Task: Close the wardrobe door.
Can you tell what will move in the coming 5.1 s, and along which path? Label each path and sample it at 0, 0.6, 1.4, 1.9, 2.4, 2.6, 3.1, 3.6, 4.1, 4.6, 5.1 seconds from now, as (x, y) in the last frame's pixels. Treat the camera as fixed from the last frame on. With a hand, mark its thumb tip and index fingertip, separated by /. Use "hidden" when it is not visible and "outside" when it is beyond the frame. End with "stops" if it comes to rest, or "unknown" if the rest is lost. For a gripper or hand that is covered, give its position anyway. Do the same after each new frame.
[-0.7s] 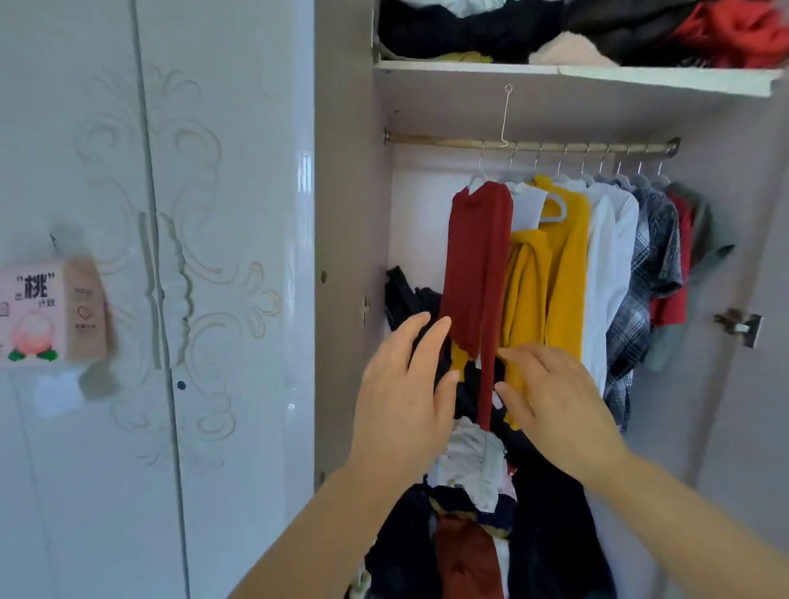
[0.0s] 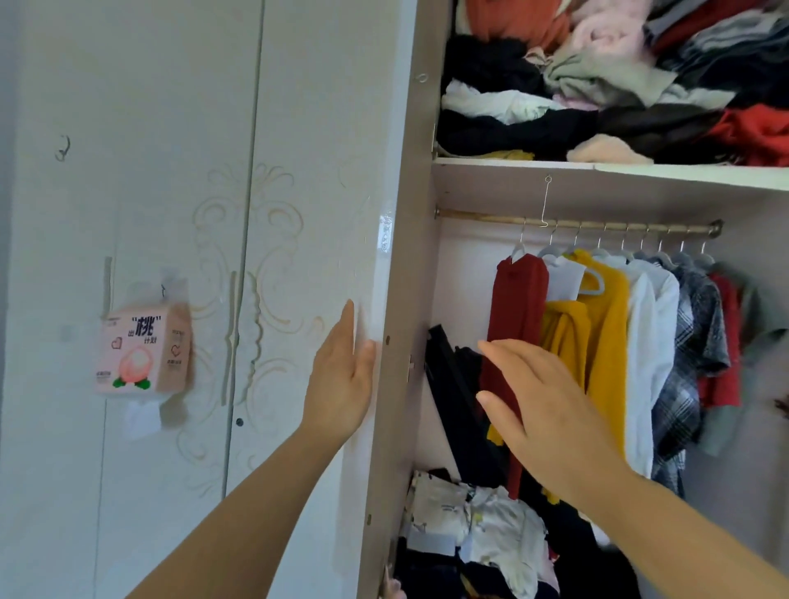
white wardrobe door with gold scroll pattern: (397, 303) (408, 289) (505, 300) (510, 318) (488, 308) (482, 308) (486, 313) (583, 320) stops
left hand: (370, 336)/(351, 297) (431, 353)/(434, 308) (577, 381)/(563, 342) (581, 381)/(573, 345) (557, 373)/(557, 345) (549, 380)/(553, 350) (561, 360)/(564, 346) (763, 415)/(775, 391) outside outside outside
right hand: (482, 394)/(482, 346) (426, 293)/(430, 256) (565, 309)/(565, 289) (574, 316)/(572, 293) (569, 320)/(561, 299) (575, 329)/(562, 306) (595, 338)/(593, 319) outside outside outside outside

